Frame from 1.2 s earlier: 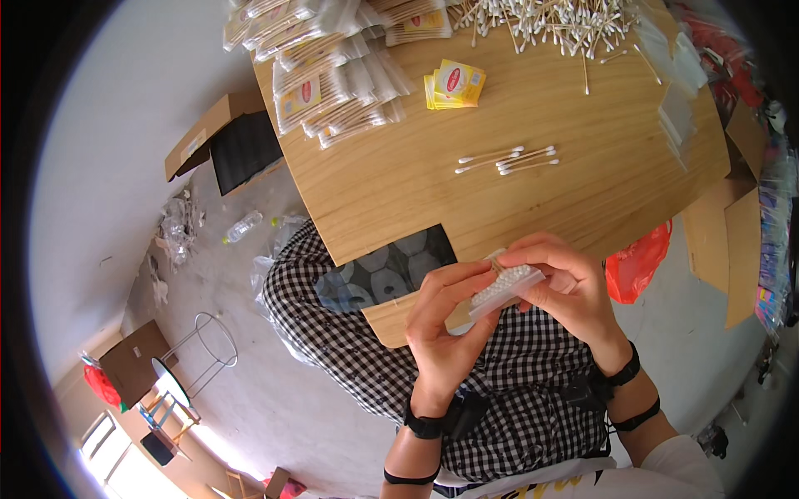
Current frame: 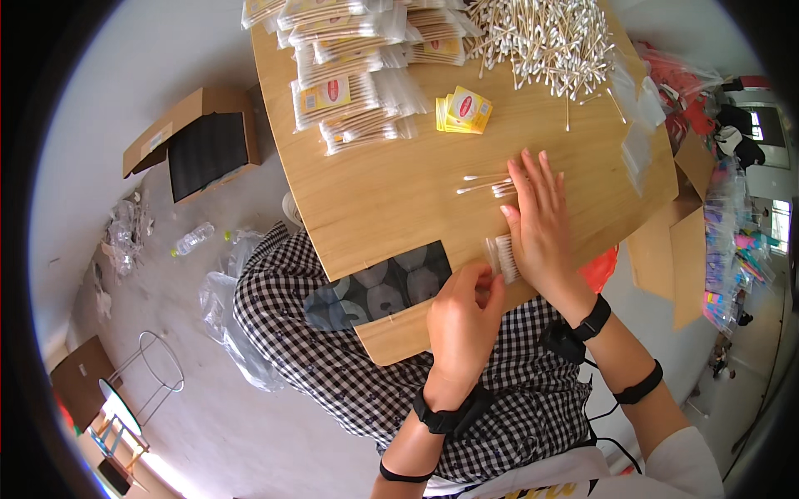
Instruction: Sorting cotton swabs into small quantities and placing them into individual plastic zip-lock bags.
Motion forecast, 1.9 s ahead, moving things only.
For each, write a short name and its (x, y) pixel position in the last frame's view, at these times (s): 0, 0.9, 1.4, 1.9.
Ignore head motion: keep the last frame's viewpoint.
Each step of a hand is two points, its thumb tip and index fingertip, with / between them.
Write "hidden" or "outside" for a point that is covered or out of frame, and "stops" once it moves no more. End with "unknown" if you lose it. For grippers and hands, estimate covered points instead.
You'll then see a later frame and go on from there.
clear zip-lock bag of cotton swabs: (509, 257) (506, 259) (526, 261) (508, 280)
left hand: (496, 278)/(485, 272) (475, 277)/(468, 281) (476, 286)/(476, 279) (489, 291)/(491, 268)
right hand: (509, 204)/(515, 159) (524, 198)/(539, 159) (533, 257)/(542, 210) (511, 277)/(510, 265)

